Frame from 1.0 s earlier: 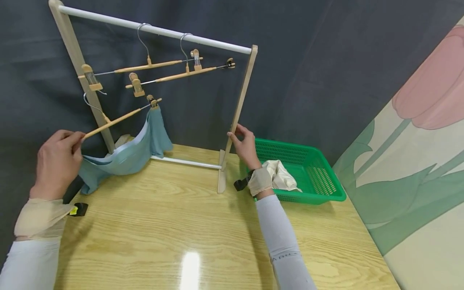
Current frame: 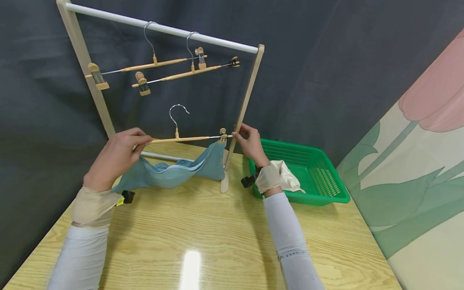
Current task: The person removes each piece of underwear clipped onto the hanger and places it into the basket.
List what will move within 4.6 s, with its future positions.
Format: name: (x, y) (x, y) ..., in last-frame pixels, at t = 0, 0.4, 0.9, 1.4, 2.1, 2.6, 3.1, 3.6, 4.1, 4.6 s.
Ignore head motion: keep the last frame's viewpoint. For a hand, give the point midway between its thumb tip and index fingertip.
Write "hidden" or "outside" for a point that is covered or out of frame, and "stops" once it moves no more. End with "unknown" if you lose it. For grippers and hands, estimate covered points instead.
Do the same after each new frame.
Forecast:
wooden clip hanger: (178, 139) (184, 140) (189, 142) (199, 147) (222, 153) (227, 158) (228, 160) (229, 161) (232, 160) (234, 159)
blue underwear: (174, 172) (180, 172) (185, 175) (194, 179) (208, 188) stops
left hand: (156, 144) (162, 145) (168, 147) (178, 151) (199, 154) (205, 157) (207, 159) (209, 161) (200, 146) (196, 143)
right hand: (237, 130) (238, 130) (243, 131) (258, 128) (255, 144) (236, 160) (236, 164) (236, 164) (240, 163) (242, 163)

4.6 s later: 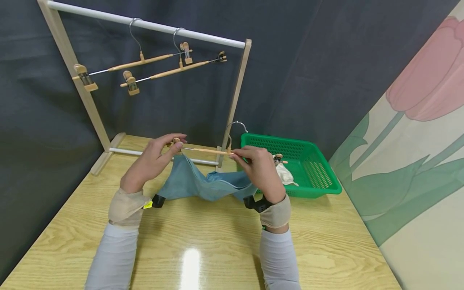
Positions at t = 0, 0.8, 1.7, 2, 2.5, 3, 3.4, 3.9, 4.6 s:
wooden clip hanger: (228, 153) (226, 155) (225, 156) (224, 156) (224, 156) (223, 156) (226, 156) (221, 158) (217, 156)
blue underwear: (207, 184) (207, 184) (207, 186) (206, 193) (209, 198) stops
left hand: (189, 140) (190, 147) (189, 145) (188, 145) (187, 146) (184, 146) (209, 148) (215, 159) (208, 158)

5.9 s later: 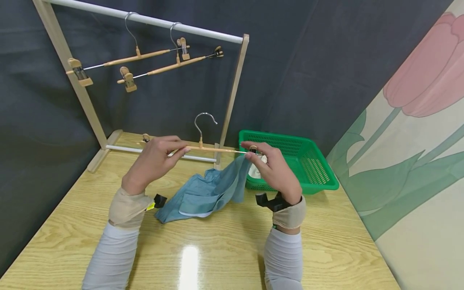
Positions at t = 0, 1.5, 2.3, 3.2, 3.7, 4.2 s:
wooden clip hanger: (201, 148) (199, 148) (199, 149) (168, 145) (147, 139) (123, 119)
left hand: (195, 150) (194, 150) (193, 152) (160, 150) (138, 144) (111, 125)
right hand: (247, 149) (247, 153) (246, 150) (234, 113) stops

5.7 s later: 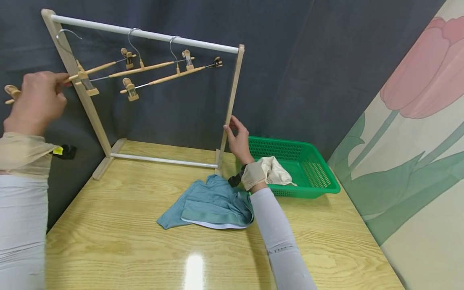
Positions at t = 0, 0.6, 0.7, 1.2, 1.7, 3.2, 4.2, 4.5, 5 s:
wooden clip hanger: (83, 73) (80, 57) (80, 56) (83, 59) (83, 62) (89, 60) stops
left hand: (67, 84) (61, 67) (61, 67) (65, 67) (62, 66) (225, 199) (221, 197) (211, 199) (213, 204)

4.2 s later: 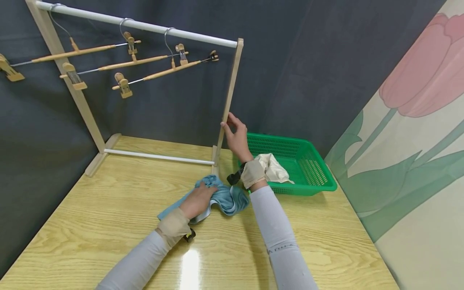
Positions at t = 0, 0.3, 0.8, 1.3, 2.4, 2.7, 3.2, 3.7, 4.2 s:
left hand: (218, 193) (208, 196) stops
right hand: (229, 117) (229, 117) (229, 117) (228, 117) (302, 156) (325, 168) (336, 173) stops

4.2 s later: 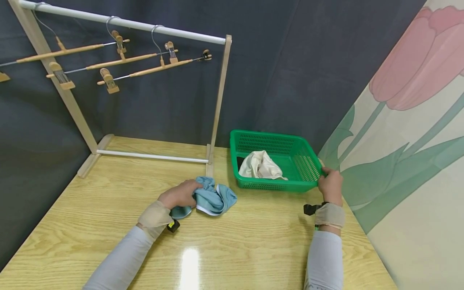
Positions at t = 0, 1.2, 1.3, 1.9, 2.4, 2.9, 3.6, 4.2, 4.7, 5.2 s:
blue underwear: (211, 197) (210, 200) (209, 198) (211, 194) (213, 183) (223, 158) (253, 144) (263, 157) (259, 164) (253, 162)
left hand: (203, 196) (207, 191) (207, 188) (213, 188) (215, 173) (233, 149) (263, 135) (274, 153) (260, 163) (265, 178)

